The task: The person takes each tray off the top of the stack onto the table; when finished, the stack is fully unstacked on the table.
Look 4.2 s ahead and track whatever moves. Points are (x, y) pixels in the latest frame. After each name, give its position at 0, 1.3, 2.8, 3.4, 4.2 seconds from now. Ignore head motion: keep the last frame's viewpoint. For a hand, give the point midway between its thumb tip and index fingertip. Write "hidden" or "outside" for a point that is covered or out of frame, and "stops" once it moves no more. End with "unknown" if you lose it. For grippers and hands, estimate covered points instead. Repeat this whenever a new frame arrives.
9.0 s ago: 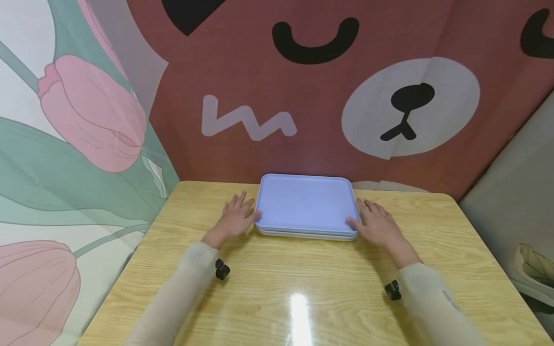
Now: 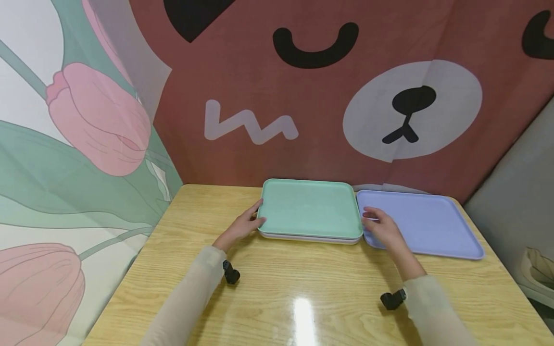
mint green plastic tray: (310, 209) (310, 208) (323, 208) (336, 213) (359, 230)
right hand: (366, 214) (360, 215) (378, 211) (391, 216) (422, 237)

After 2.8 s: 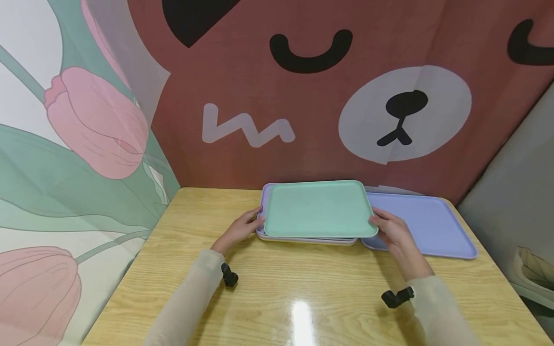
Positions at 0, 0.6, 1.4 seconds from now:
mint green plastic tray: (319, 210) (332, 214) (355, 230)
right hand: (373, 212) (386, 217) (416, 237)

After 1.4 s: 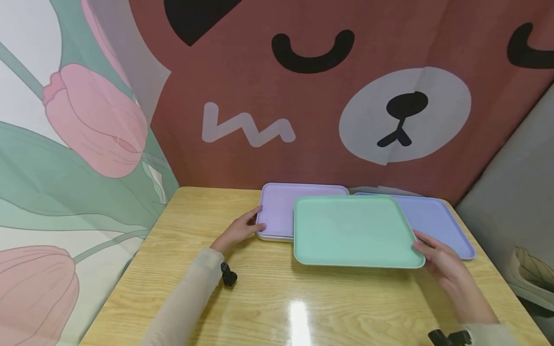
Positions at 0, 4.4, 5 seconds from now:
mint green plastic tray: (355, 231) (441, 299) (441, 299)
right hand: (416, 237) (491, 283) (421, 242)

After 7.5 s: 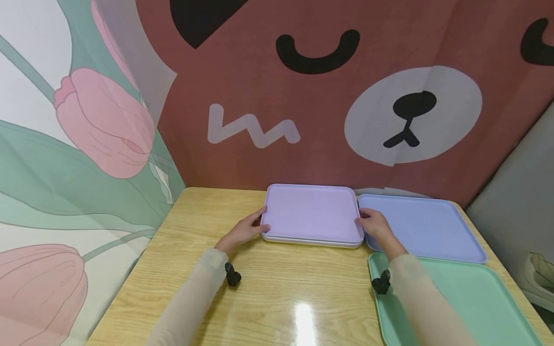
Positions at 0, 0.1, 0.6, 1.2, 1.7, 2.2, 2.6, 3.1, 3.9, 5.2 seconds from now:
lilac plastic tray: (313, 212) (312, 212) (313, 213) (313, 211) (314, 211) (321, 220) (325, 238) (328, 259) (326, 291) (313, 294)
right hand: (361, 215) (361, 215) (362, 215) (363, 211) (363, 208) (372, 217) (380, 234) (388, 256) (391, 284) (375, 295)

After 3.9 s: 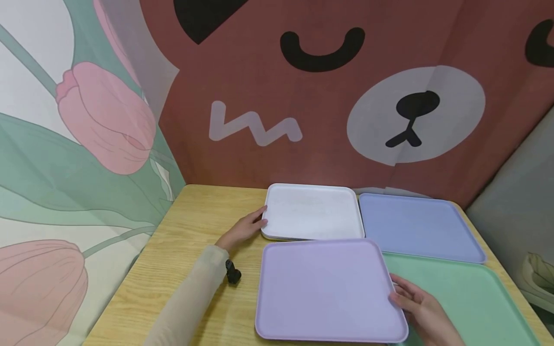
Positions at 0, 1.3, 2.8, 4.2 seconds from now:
lilac plastic tray: (327, 289) (314, 292) stops
right hand: (392, 283) (376, 294) (375, 294) (369, 229)

